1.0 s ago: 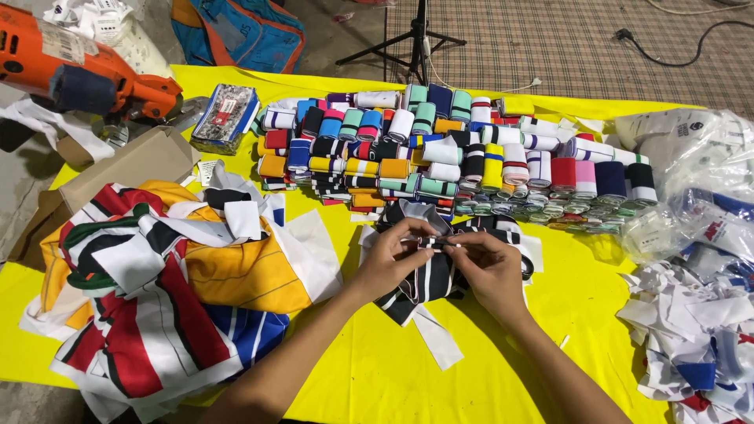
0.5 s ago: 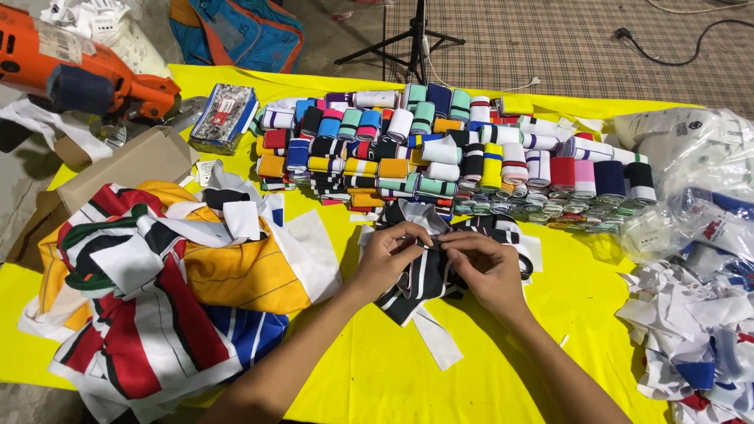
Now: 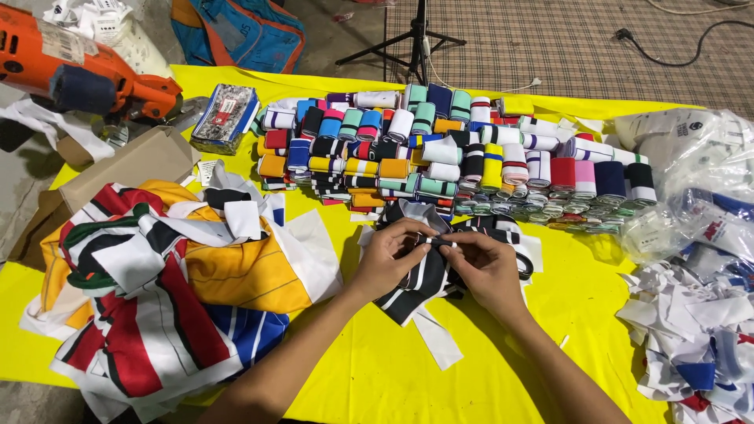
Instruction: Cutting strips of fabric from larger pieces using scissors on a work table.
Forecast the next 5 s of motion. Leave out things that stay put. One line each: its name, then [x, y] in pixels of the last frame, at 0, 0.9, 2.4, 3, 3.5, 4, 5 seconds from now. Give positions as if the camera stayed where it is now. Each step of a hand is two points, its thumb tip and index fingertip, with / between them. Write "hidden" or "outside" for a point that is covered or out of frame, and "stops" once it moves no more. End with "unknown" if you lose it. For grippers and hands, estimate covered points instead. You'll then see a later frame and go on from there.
black fabric strip with white stripes: [424, 269] [424, 268] [424, 266] [428, 266] [428, 262] [429, 257] [430, 246]

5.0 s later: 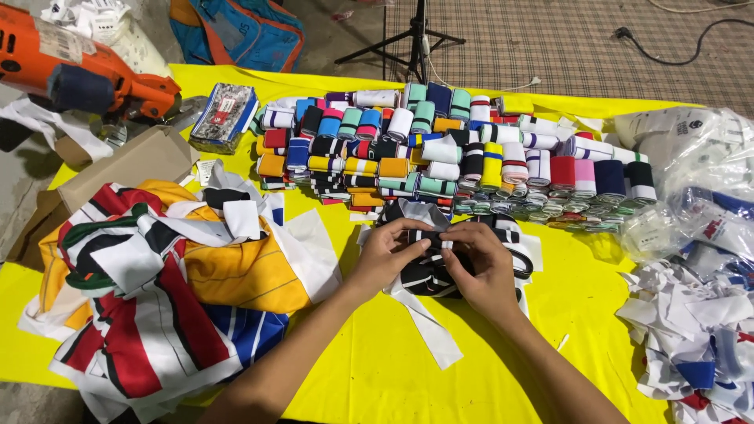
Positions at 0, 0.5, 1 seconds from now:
left hand: [429, 244]/[430, 226] [434, 257]/[437, 234] [431, 259]/[431, 233]
right hand: [444, 249]/[442, 234] [440, 253]/[445, 237] [433, 264]/[427, 236]

